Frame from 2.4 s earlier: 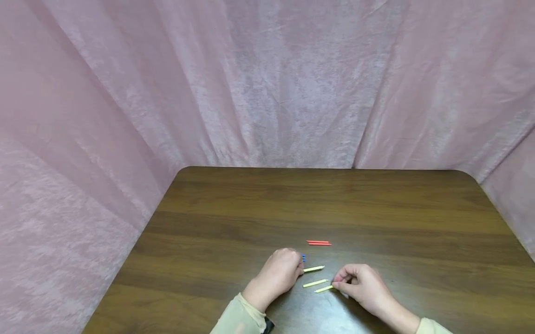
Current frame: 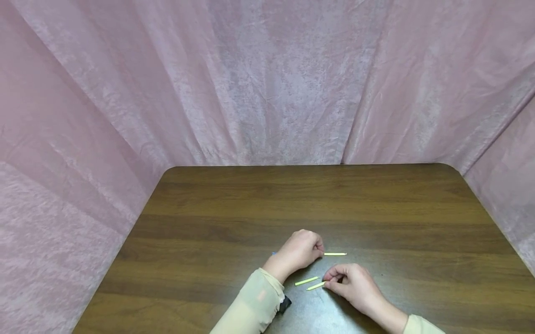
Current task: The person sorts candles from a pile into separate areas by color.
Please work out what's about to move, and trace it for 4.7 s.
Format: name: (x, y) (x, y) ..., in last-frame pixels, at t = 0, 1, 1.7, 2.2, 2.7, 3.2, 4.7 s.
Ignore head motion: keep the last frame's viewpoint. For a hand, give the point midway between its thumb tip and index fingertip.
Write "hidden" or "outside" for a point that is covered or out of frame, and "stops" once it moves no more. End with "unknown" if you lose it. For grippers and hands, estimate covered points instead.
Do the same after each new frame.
yellow candle: (317, 286) (319, 286) (318, 286) (325, 275) (330, 269) (332, 263) (333, 257)
left hand: (318, 254) (310, 263) (302, 269) (300, 276) (300, 280) (299, 281) (296, 284)
right hand: (321, 282) (324, 284) (324, 285) (332, 276) (337, 268) (339, 262) (340, 256)

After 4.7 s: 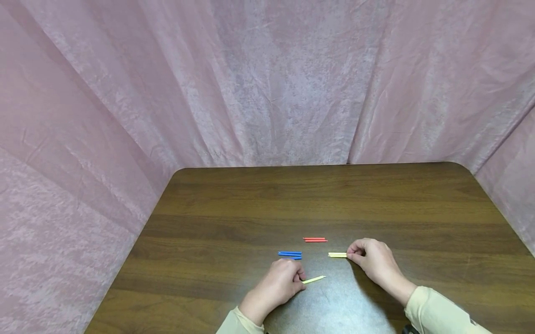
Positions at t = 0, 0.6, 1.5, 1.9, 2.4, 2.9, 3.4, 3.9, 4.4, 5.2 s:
yellow candle: (313, 279) (313, 279) (313, 280) (314, 281) (316, 280) (320, 276) (326, 270) (333, 266) (339, 262) (344, 260)
left hand: (301, 283) (301, 284) (299, 284) (299, 283) (302, 282) (305, 277) (311, 271) (318, 266) (325, 263) (330, 259)
right hand: (346, 256) (346, 254) (342, 259) (341, 260) (342, 261) (343, 265) (343, 272) (343, 277) (341, 280) (340, 281)

